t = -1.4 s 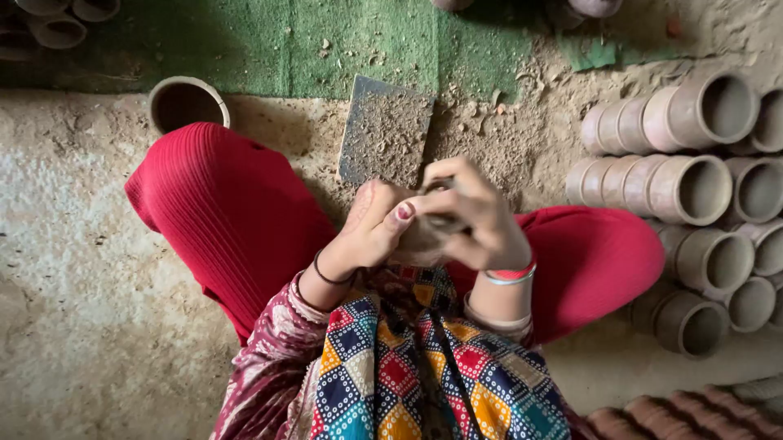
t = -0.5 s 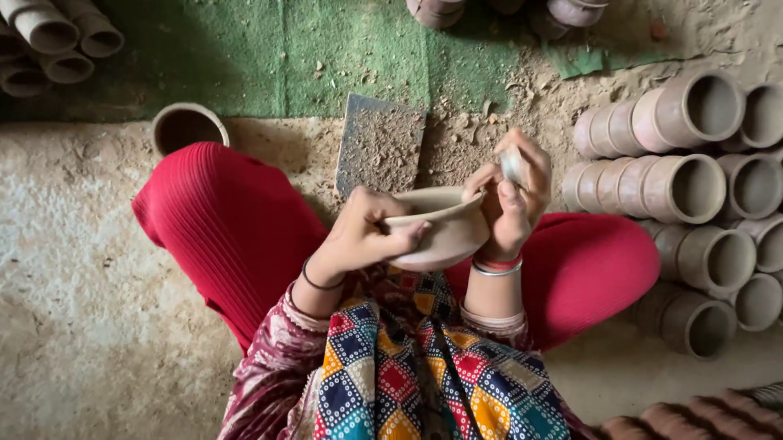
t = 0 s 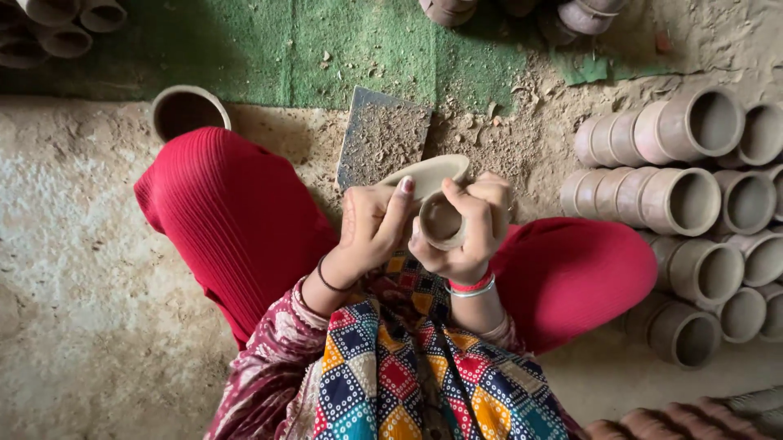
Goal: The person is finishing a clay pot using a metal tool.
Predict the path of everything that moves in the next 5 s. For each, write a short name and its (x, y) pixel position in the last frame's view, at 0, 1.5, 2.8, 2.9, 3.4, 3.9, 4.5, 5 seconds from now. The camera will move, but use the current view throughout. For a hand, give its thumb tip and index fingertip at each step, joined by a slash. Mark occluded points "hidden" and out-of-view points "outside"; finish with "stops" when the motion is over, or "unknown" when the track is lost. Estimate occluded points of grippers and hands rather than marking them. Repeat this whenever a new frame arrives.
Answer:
clay pot with flared rim: (423, 196) (453, 227) (610, 267) (607, 267) (607, 263) (631, 251) stops
metal ring scraping tool: (442, 219) (512, 166) (454, 230) (452, 227) (450, 225) (448, 202) outside outside
left hand: (407, 183)/(400, 221) (425, 229)/(400, 230) (467, 221)/(459, 205) (466, 214)/(458, 201) (464, 208)/(457, 199) (440, 202)/(453, 158) (391, 156)/(381, 123) (383, 147)/(373, 123)
right hand: (414, 225)/(449, 185) (525, 177)/(501, 142) (576, 272)/(585, 275) (572, 270)/(585, 274) (572, 264)/(583, 271) (455, 225)/(458, 188) outside outside

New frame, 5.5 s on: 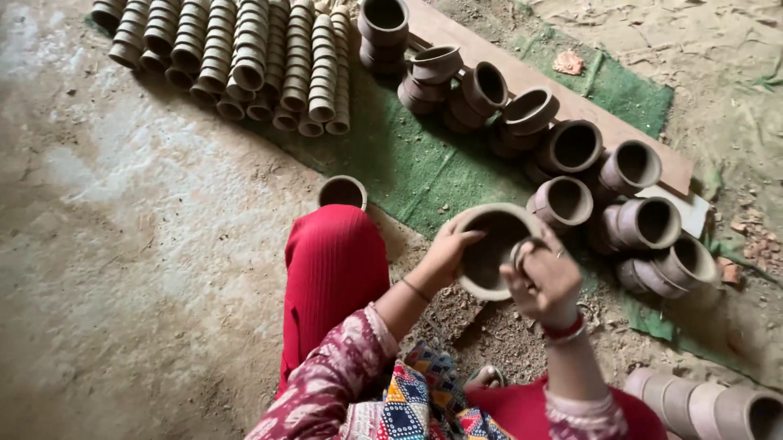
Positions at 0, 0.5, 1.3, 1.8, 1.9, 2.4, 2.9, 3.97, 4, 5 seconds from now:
pinkish clay pot with flared rim: (498, 251) (496, 266) (509, 293) (483, 323) (490, 313) (514, 282) (514, 307) (514, 295) (514, 295) (492, 320)
metal ring scraping tool: (526, 257) (548, 300) (560, 317) (499, 310) (508, 312) (561, 326) (566, 328) (566, 306) (568, 308) (527, 324)
left hand: (482, 235)/(485, 211) (461, 275)/(472, 222) (467, 289)/(502, 257) (479, 305)/(518, 245) (492, 297)/(519, 225) (476, 292)/(488, 242) (471, 293)/(520, 268) (475, 301)/(489, 253) (474, 302)/(489, 255) (469, 300)/(523, 284)
right hand: (514, 263)/(520, 265) (547, 307)/(565, 289) (558, 312)/(570, 299) (497, 309)/(498, 297) (509, 310)/(515, 295) (555, 329)/(574, 310) (568, 336)/(581, 315) (576, 321)/(578, 291) (572, 320)/(576, 289) (518, 325)/(529, 307)

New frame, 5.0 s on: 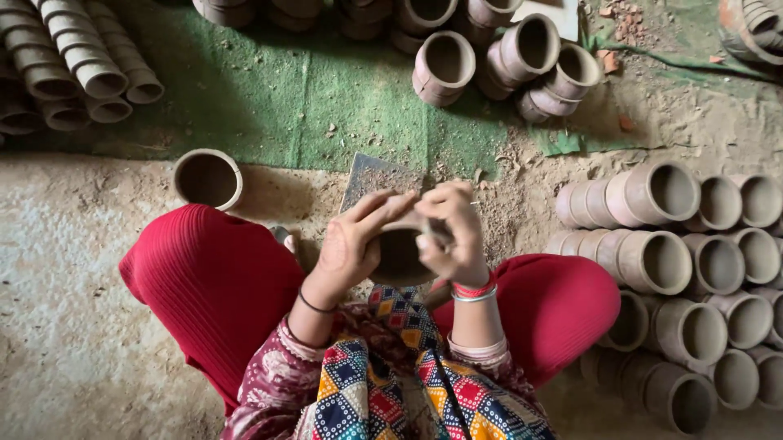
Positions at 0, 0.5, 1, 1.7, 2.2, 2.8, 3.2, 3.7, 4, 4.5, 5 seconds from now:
pinkish clay pot with flared rim: (399, 242) (393, 208) (399, 187) (420, 178) (430, 179) (432, 177) (430, 198) (410, 241) (419, 217) (431, 224) (422, 255)
metal ring scraping tool: (433, 227) (456, 198) (464, 182) (487, 183) (504, 185) (508, 192) (496, 209) (455, 189) (464, 186) (479, 181) (455, 229)
left hand: (369, 234)/(410, 191) (404, 372)/(414, 274) (349, 415)/(331, 371) unknown
right hand: (425, 233)/(428, 210) (437, 204)/(448, 184) (444, 183)/(462, 160) (464, 182)/(490, 160) (475, 183)/(505, 159) (478, 187)/(513, 167) (489, 210)/(506, 190) (454, 200)/(441, 196) (441, 191)/(411, 172) (489, 185)/(468, 162) (450, 236)/(441, 220)

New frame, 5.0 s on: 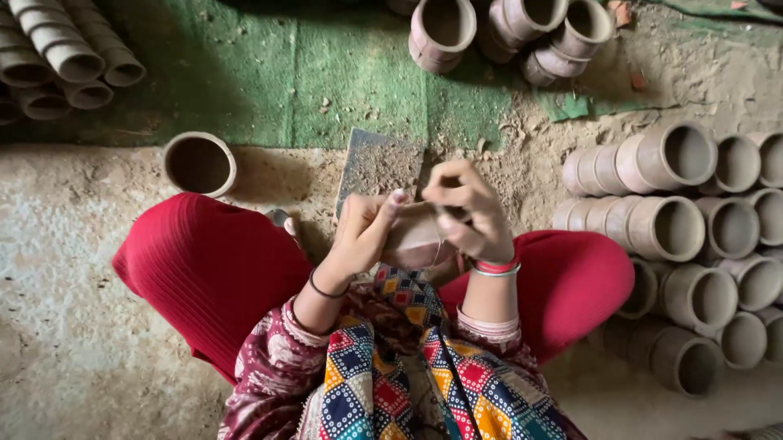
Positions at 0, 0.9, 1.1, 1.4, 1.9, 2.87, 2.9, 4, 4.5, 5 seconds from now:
pinkish clay pot with flared rim: (416, 236) (408, 249) (415, 244) (318, 168) (416, 200) (409, 195) (409, 195) (407, 187) (404, 192) (411, 200)
metal ring scraping tool: (450, 208) (421, 231) (468, 207) (465, 209) (460, 213) (437, 217) (437, 217) (422, 213) (451, 223) (433, 223)
left hand: (398, 197)/(384, 231) (396, 210)/(381, 233) (378, 205)/(377, 237) (298, 169)/(326, 155) (401, 205)/(379, 223) (405, 209)/(392, 222) (405, 209)/(392, 221) (351, 173)/(365, 202) (352, 180)/(364, 205) (370, 188)/(371, 222)
right hand: (445, 215)/(435, 198) (417, 244)/(416, 232) (451, 228)/(443, 215) (375, 224)/(367, 206) (450, 223)/(485, 173) (406, 222)/(442, 183) (406, 222)/(441, 183) (397, 236)/(420, 199) (428, 235)/(450, 209) (401, 237)/(438, 188)

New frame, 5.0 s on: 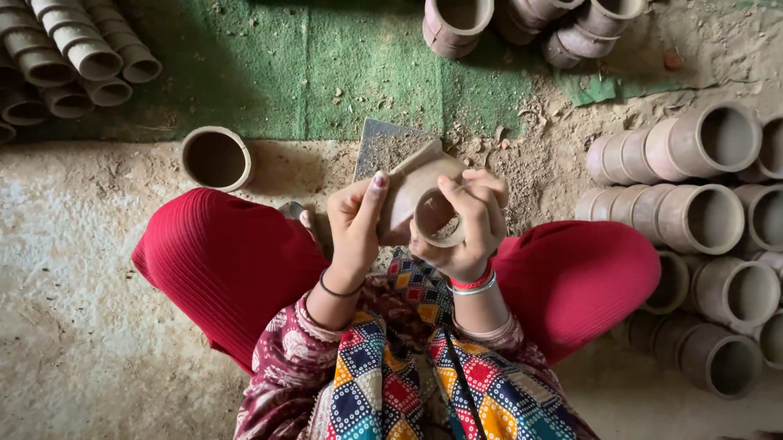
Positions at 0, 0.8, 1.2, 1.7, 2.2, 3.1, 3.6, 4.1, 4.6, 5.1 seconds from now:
pinkish clay pot with flared rim: (418, 192) (415, 187) (403, 175) (459, 194) (427, 202) (426, 207) (405, 180) (399, 183) (395, 174) (381, 166)
metal ring scraping tool: (440, 216) (432, 211) (486, 185) (533, 198) (473, 207) (457, 240) (472, 211) (424, 221) (443, 196) (380, 233)
left hand: (377, 180)/(379, 214) (364, 177)/(378, 202) (340, 180)/(358, 192) (435, 211)/(422, 218) (413, 215)/(382, 227) (378, 204)/(364, 228) (336, 171)/(357, 155) (335, 170)/(358, 157) (325, 166)/(349, 148) (312, 167)/(333, 149)
right hand: (407, 231)/(445, 180) (404, 228)/(441, 181) (491, 199)/(487, 158) (528, 214)/(547, 159) (445, 216)/(478, 170) (428, 240)/(465, 211) (455, 227)/(474, 182) (406, 240)/(424, 187) (409, 224)/(464, 170) (349, 250)/(391, 211)

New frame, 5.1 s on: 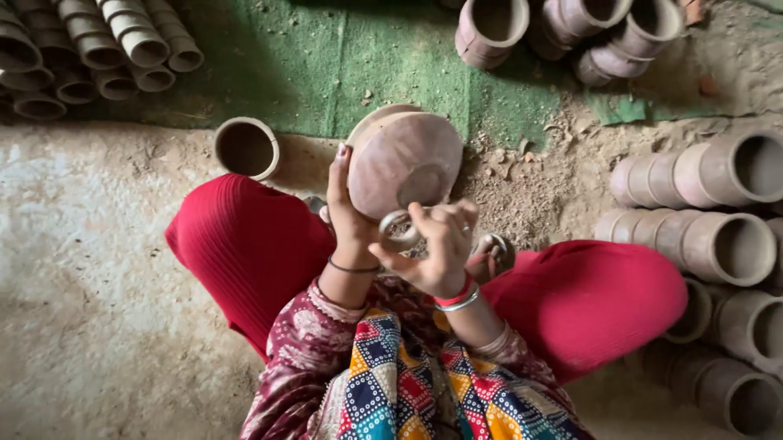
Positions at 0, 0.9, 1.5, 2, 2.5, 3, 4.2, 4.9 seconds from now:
pinkish clay pot with flared rim: (404, 164) (395, 158) (448, 183) (440, 214) (430, 194) (427, 163) (393, 144) (395, 141)
metal ring scraping tool: (401, 229) (441, 234) (529, 172) (519, 197) (501, 183) (538, 164) (395, 209) (418, 188)
left hand: (336, 160)/(358, 144) (327, 156)/(358, 133) (406, 241)/(439, 188) (377, 240)/(410, 187) (458, 259)/(458, 209) (405, 189)/(407, 193) (322, 145)/(355, 129) (333, 151)/(357, 126)
right hand: (369, 243)/(415, 208) (416, 253)/(450, 206) (528, 194)/(520, 144) (517, 225)/(510, 171) (497, 205)/(490, 157) (529, 169)/(527, 149) (368, 236)/(403, 187) (383, 208)/(438, 158)

